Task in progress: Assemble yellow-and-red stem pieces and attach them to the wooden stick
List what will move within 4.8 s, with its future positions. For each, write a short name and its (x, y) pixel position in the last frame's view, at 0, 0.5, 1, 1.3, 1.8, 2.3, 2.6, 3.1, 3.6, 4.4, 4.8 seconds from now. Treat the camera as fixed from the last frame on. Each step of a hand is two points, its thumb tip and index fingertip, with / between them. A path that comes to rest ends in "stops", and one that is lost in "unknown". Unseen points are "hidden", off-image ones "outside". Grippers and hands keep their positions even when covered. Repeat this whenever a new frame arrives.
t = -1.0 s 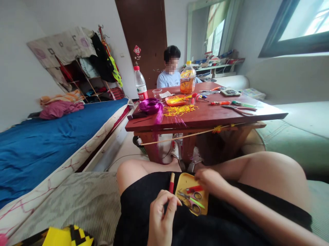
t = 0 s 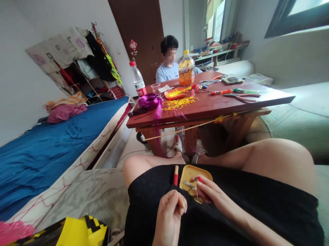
red lighter: (199, 181) (199, 197) (199, 198) (199, 198) (199, 198) (200, 198) (199, 197) (195, 173) (193, 179) stops
thin red thread-wrapped stem: (184, 198) (187, 199) (188, 198) (189, 197) (189, 197) (189, 197) (188, 197) (185, 197) (181, 194) (180, 193) (176, 191)
left hand: (177, 191)/(180, 212) (182, 194)/(184, 218) (183, 194)/(185, 218) (183, 194)/(185, 217) (182, 194)/(185, 218) (182, 193)/(185, 217) (182, 194)/(184, 218) (180, 192)/(182, 214) (175, 189)/(180, 209) (176, 190)/(179, 209) (172, 188)/(176, 207)
right hand: (196, 179)/(191, 187) (197, 184)/(204, 209) (196, 184)/(202, 210) (196, 185)/(202, 209) (196, 184)/(201, 209) (196, 184)/(201, 208) (195, 183)/(200, 207) (192, 172)/(192, 169) (193, 189)/(193, 185) (193, 104)/(193, 103) unknown

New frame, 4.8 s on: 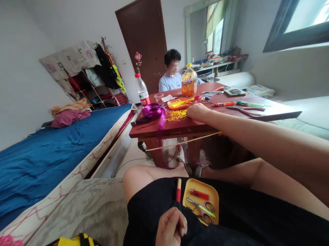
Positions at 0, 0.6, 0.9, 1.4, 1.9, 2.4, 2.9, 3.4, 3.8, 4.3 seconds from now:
thin red thread-wrapped stem: (182, 212) (185, 208) (189, 211) (202, 216) (201, 215) (204, 222) stops
short yellow stem piece: hidden (191, 213) (195, 222) (203, 212) (202, 209) (202, 209) (203, 209) (205, 210) (206, 209) (205, 212)
left hand: (178, 208)/(183, 230) (178, 201)/(184, 222) (183, 205)/(189, 223) (198, 214)/(204, 230) (205, 222)/(203, 232) (209, 225)/(208, 234) (209, 223)/(206, 231) (208, 221)/(212, 229) (211, 225)/(210, 230) (209, 223)/(208, 234)

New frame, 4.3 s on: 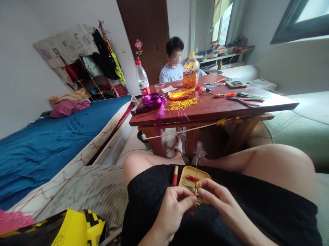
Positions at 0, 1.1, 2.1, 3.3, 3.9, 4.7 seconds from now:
thin red thread-wrapped stem: (196, 195) (198, 194) (193, 196) (185, 162) (188, 171) (186, 163)
left hand: (199, 197)/(198, 205) (199, 197)/(200, 204) (193, 203)/(195, 204) (191, 187)/(199, 189) (191, 174)/(189, 176) (187, 176)/(192, 183)
right hand: (197, 189)/(197, 191) (194, 189)/(198, 201) (211, 217)/(196, 213) (182, 170)/(187, 174) (196, 183)/(190, 190) (185, 170)/(188, 175)

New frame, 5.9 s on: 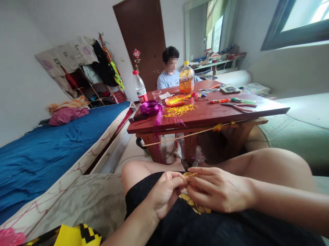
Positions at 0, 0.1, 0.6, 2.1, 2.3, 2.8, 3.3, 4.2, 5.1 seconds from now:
thin red thread-wrapped stem: (188, 182) (188, 184) (186, 173) (184, 168) (185, 169) (185, 173) (191, 191) (191, 193) (185, 183)
left hand: (189, 182)/(187, 186) (191, 182)/(190, 187) (188, 184)/(194, 188) (190, 192)/(197, 192) (190, 186)/(194, 193) (189, 188)/(195, 192) (193, 190)/(191, 194) (195, 194)/(192, 197) (186, 188)/(193, 193)
right hand: (195, 193)/(189, 194) (192, 186)/(187, 188) (185, 171)/(184, 174) (180, 172)/(188, 180) (185, 173)/(187, 176) (183, 175)/(188, 184) (199, 203)/(190, 204) (198, 203)/(193, 207) (189, 185)/(186, 192)

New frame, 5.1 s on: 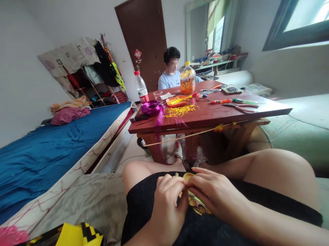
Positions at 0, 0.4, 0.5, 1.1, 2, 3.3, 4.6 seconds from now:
thin red thread-wrapped stem: (186, 183) (188, 187) (190, 187) (191, 194) (191, 195) (192, 191) (193, 197)
left hand: (187, 189)/(194, 193) (187, 190)/(192, 191) (184, 191)/(189, 188) (186, 198)/(191, 201) (188, 197)/(190, 205) (191, 188)/(192, 193) (197, 198)/(192, 196)
right hand: (190, 186)/(186, 192) (191, 191)/(194, 198) (191, 193)/(195, 199) (191, 195)/(196, 204) (190, 199)/(197, 205) (192, 195)/(194, 204) (197, 199)/(191, 205)

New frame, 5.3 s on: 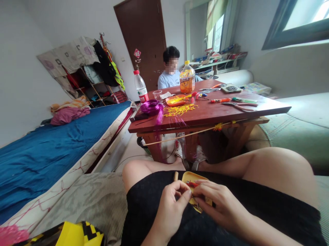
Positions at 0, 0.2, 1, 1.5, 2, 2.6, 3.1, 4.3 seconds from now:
thin red thread-wrapped stem: (192, 193) (191, 189) (190, 186) (188, 185) (188, 185) (190, 185) (190, 186) (190, 196)
left hand: (192, 188)/(193, 194) (191, 186)/(194, 193) (186, 190)/(191, 198) (184, 189)/(190, 197) (184, 189)/(189, 196) (189, 201)/(196, 204) unknown
right hand: (197, 196)/(194, 203) (195, 193)/(195, 201) (192, 189)/(189, 196) (190, 187)/(190, 196) (189, 185)/(190, 196) (192, 186)/(192, 197) (191, 189)/(189, 198) (195, 197)/(190, 201)

